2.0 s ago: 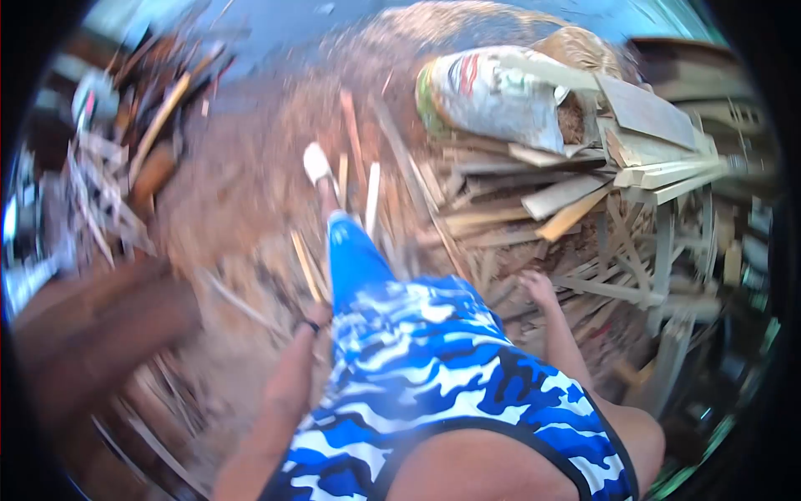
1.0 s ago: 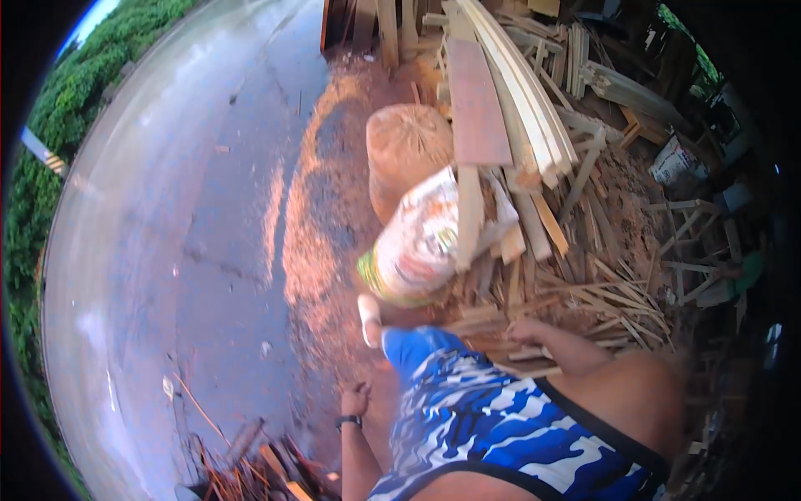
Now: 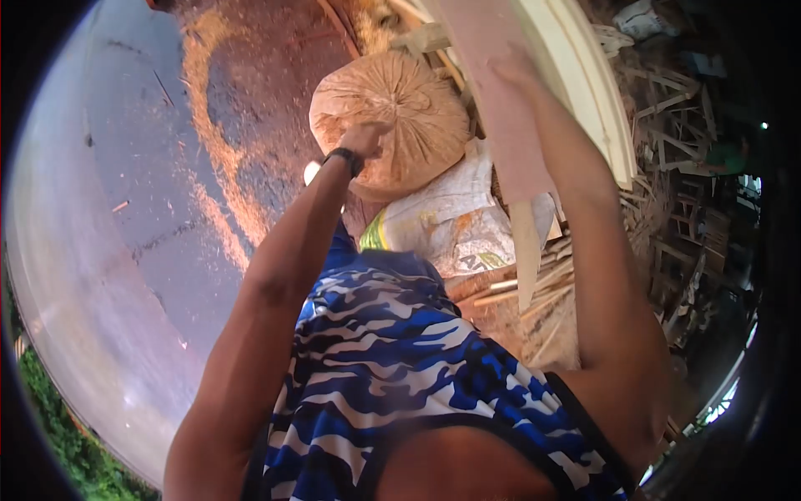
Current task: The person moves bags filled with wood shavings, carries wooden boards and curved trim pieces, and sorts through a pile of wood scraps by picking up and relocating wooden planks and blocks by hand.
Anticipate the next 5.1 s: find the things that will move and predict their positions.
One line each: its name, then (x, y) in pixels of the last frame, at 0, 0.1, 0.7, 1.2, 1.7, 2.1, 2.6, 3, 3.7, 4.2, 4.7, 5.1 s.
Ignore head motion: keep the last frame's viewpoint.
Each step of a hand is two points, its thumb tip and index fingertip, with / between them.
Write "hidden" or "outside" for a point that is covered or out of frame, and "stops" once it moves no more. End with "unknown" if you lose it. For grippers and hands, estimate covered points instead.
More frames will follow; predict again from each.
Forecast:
tied tan sack of wood shavings: (390, 123) (389, 116) (388, 129) (379, 116) (313, 44) outside hidden hidden outside stops
left hand: (384, 130)/(385, 128) (388, 117)/(388, 119) (415, 118)/(403, 127) (380, 100)/(382, 116) (304, 10)/(305, 24) outside unknown
right hand: (488, 61)/(510, 40) (474, 39)/(493, 17) (467, 33)/(483, 9) (468, 37)/(486, 9) (473, 45)/(484, 10) (481, 59)/(490, 20) outside/(477, 14) outside outside outside outside (241, 12)/(246, 30)

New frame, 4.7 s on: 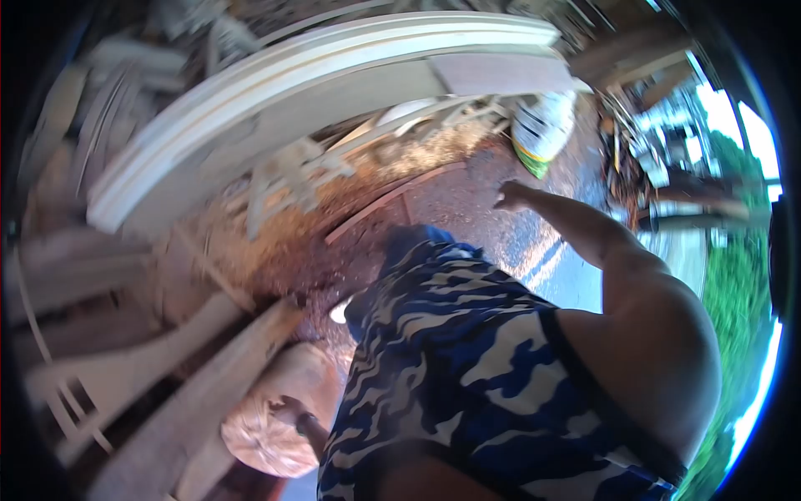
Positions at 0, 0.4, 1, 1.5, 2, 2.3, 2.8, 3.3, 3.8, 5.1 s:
left hand: (280, 396)/(269, 402) (347, 264)/(335, 254) (486, 121)/(471, 124) (533, 92)/(528, 80) outside (543, 34)/(537, 27) (562, 138)/(556, 138) (603, 186)/(597, 188) (599, 167)/(592, 170) (562, 98)/(557, 101)
right hand: (494, 210)/(500, 200) (502, 227)/(507, 223) (517, 225)/(517, 227) (550, 185)/(548, 189) (568, 129)/(569, 132) (564, 116)/(559, 119) (563, 112)/(558, 109) (576, 107)/(570, 96) (584, 116)/(581, 115) (580, 89)/(578, 92)

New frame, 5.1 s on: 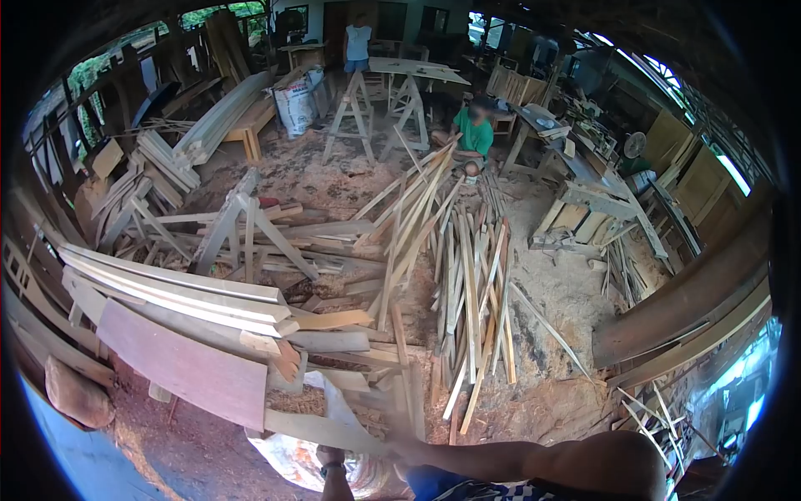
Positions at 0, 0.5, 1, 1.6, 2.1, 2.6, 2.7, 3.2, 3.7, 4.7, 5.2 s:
open white printed sack of wood shavings: (323, 445) (323, 456) (303, 467) (289, 475) (286, 473) (271, 482) (267, 483) (261, 471) outside (72, 429) (56, 392)
left hand: (338, 439)/(333, 437) (345, 463)/(342, 466) outside outside outside outside outside outside outside unknown
right hand: (381, 445)/(378, 447) (401, 452)/(399, 453) outside outside (304, 483)/(320, 452) (246, 500)/(244, 473) (222, 490)/(233, 467) (216, 451)/(225, 454) (115, 474)/(125, 475) unknown

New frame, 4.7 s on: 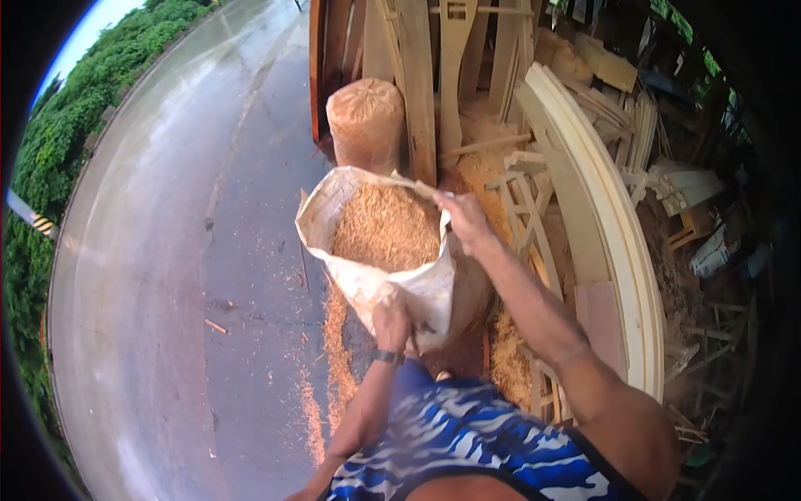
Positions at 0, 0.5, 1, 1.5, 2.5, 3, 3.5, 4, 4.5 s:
open white printed sack of wood shavings: (386, 250) (399, 188) (395, 166) (398, 174) (399, 160) stops
pinkish plywood board: (601, 326) (601, 326) (601, 326) (601, 326) (601, 326) (601, 326) (571, 412) (551, 413) (555, 370)
left hand: (402, 293)/(406, 302) (410, 165)/(412, 174) (402, 132)/(398, 137) (408, 128)/(398, 134) (466, 259)/(466, 243) (586, 325)/(576, 336) (577, 343)/(571, 346) (557, 346)/(555, 350) (550, 365)/(548, 373)
right hand: (438, 197)/(435, 207) (447, 98)/(442, 106) (435, 75)/(435, 85) (506, 197)/(511, 206) (448, 417)/(440, 418) (501, 451)/(493, 452) (573, 458)/(573, 453) (558, 458)/(559, 455) (550, 433)/(551, 424)

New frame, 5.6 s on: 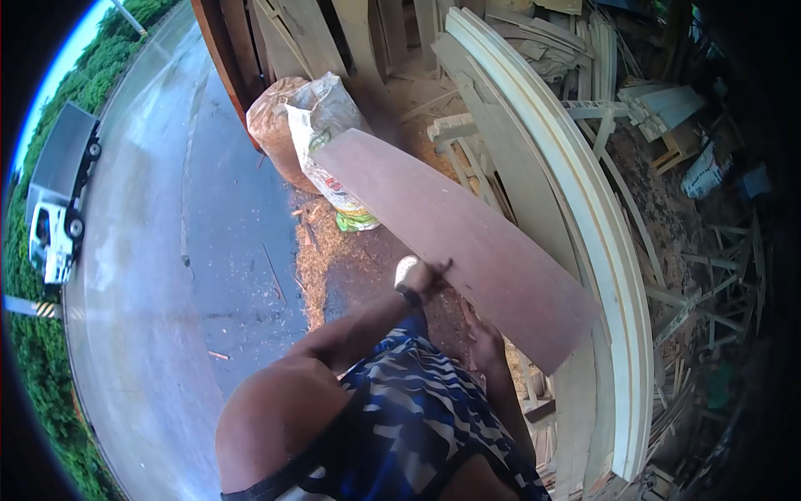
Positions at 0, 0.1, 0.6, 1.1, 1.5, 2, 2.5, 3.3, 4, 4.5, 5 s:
pinkish plywood board: (461, 238) (441, 216) (358, 129) (303, 105) stops
bunch of long thin grey boards: (538, 207) (538, 207) (538, 207) (538, 207) (547, 222) (564, 251) (569, 266) (574, 336) (566, 288) (564, 281) (549, 259)
left hand: (445, 265)/(445, 258) (414, 224)/(421, 225) (319, 102)/(320, 99) (361, 147)/(345, 131) (515, 195)/(508, 207) (541, 201)/(538, 207) (541, 202)/(542, 208) (539, 240)/(537, 254) (523, 215)/(526, 231) (529, 217)/(522, 227) (510, 225)/(509, 230)
right hand: (475, 330)/(475, 319) (467, 328)/(473, 322) (493, 365)/(493, 361) (490, 350)/(492, 349) (562, 356)/(557, 347) (589, 340)/(576, 332) (589, 355)/(589, 348) (565, 317)/(570, 316) (561, 267)/(579, 257) (542, 265)/(556, 250) (547, 251)/(546, 246)

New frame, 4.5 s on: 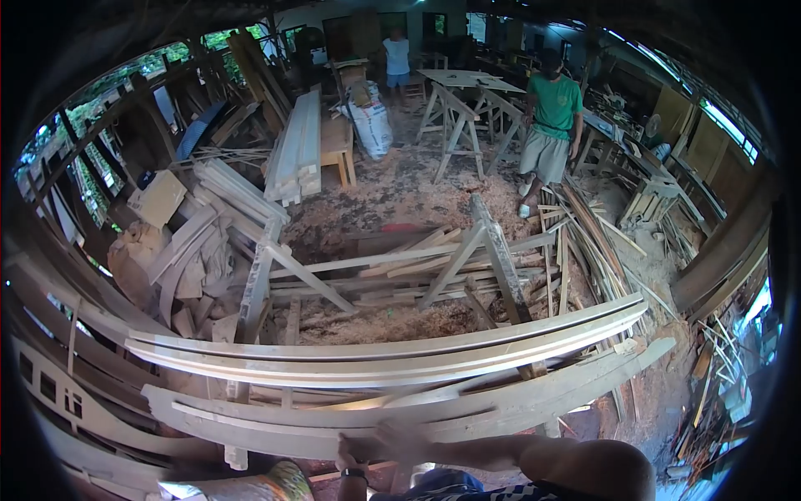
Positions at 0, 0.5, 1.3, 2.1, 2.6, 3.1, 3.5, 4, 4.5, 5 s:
bunch of long thin grey boards: (413, 422) (380, 431) (330, 439) (309, 435) (285, 441) (288, 441) (294, 437) (397, 428) (375, 463) outside
left hand: (338, 435)/(348, 436) (343, 440)/(349, 436) (346, 435)/(345, 435) (343, 437)/(352, 434) (340, 438)/(350, 434) (338, 439)/(346, 434) (342, 439)/(349, 435) (339, 443)/(340, 436) (333, 470)/(331, 459) (243, 493)/(247, 477)
right hand: (388, 448)/(378, 430) (375, 444)/(370, 442) (380, 448)/(369, 439) (425, 418)/(421, 393) (447, 417)/(448, 393) (451, 416)/(450, 390) (460, 415)/(458, 389) (468, 414)/(462, 414) (474, 446)/(478, 440) outside/(416, 494)

